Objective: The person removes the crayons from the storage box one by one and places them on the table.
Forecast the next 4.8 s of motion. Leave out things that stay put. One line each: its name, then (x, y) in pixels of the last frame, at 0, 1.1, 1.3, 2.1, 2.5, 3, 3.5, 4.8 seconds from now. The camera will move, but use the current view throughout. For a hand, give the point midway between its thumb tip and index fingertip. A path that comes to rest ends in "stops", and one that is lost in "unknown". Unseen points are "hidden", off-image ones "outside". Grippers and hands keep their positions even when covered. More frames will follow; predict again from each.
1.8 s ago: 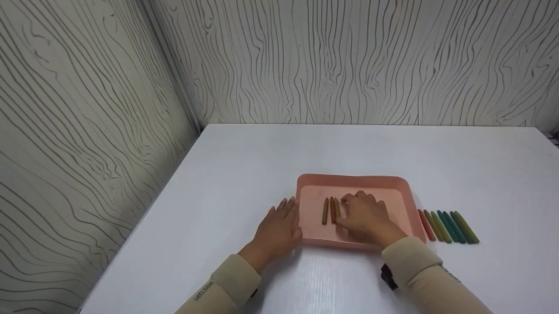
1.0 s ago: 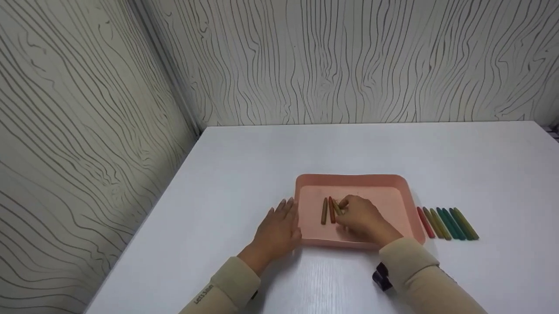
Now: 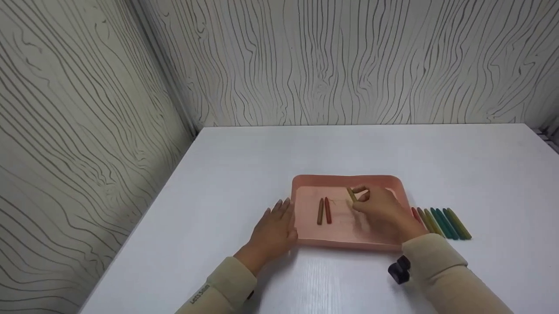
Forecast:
yellow crayon: (353, 196) (436, 194) (447, 200) (464, 221) stops
right hand: (359, 206) (445, 205) (454, 211) (470, 229) (473, 227) (481, 212) (470, 194) (365, 191)

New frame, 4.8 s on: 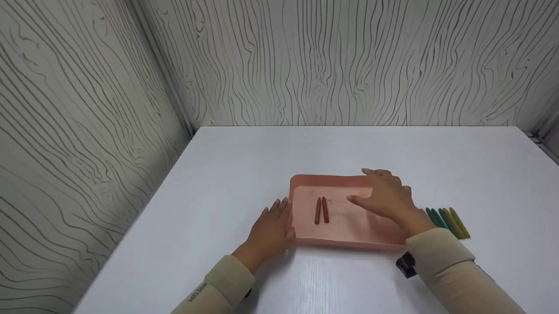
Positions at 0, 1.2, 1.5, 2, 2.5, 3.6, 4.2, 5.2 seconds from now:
red crayon: (325, 210) (325, 210) (325, 210) (323, 208) (322, 205) (369, 188) (410, 195) (454, 213)
right hand: (363, 191) (333, 211) (333, 215) (331, 221) (332, 218) (379, 200) (422, 209) (467, 228)

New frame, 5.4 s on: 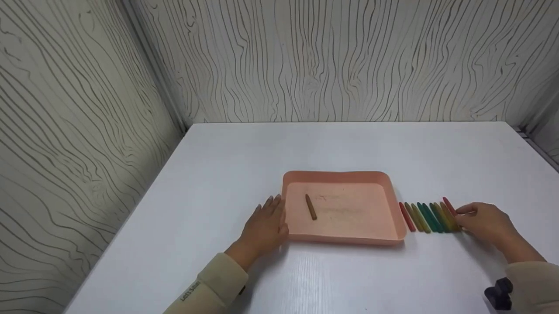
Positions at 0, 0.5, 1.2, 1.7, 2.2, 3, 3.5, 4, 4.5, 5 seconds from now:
right hand: (462, 224) (464, 226) (466, 210) (451, 193) (410, 183) (349, 189) (327, 199) (319, 208) (318, 212) (321, 214)

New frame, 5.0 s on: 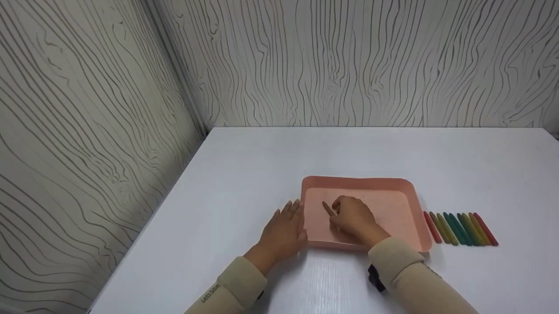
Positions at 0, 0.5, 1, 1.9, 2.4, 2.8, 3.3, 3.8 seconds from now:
brown crayon: (329, 210) (332, 203) (351, 191) (430, 191) (468, 203) (491, 214) (491, 223) (491, 229)
right hand: (340, 220) (340, 215) (358, 202) (438, 203) (477, 216) (498, 227) (498, 234) (498, 233)

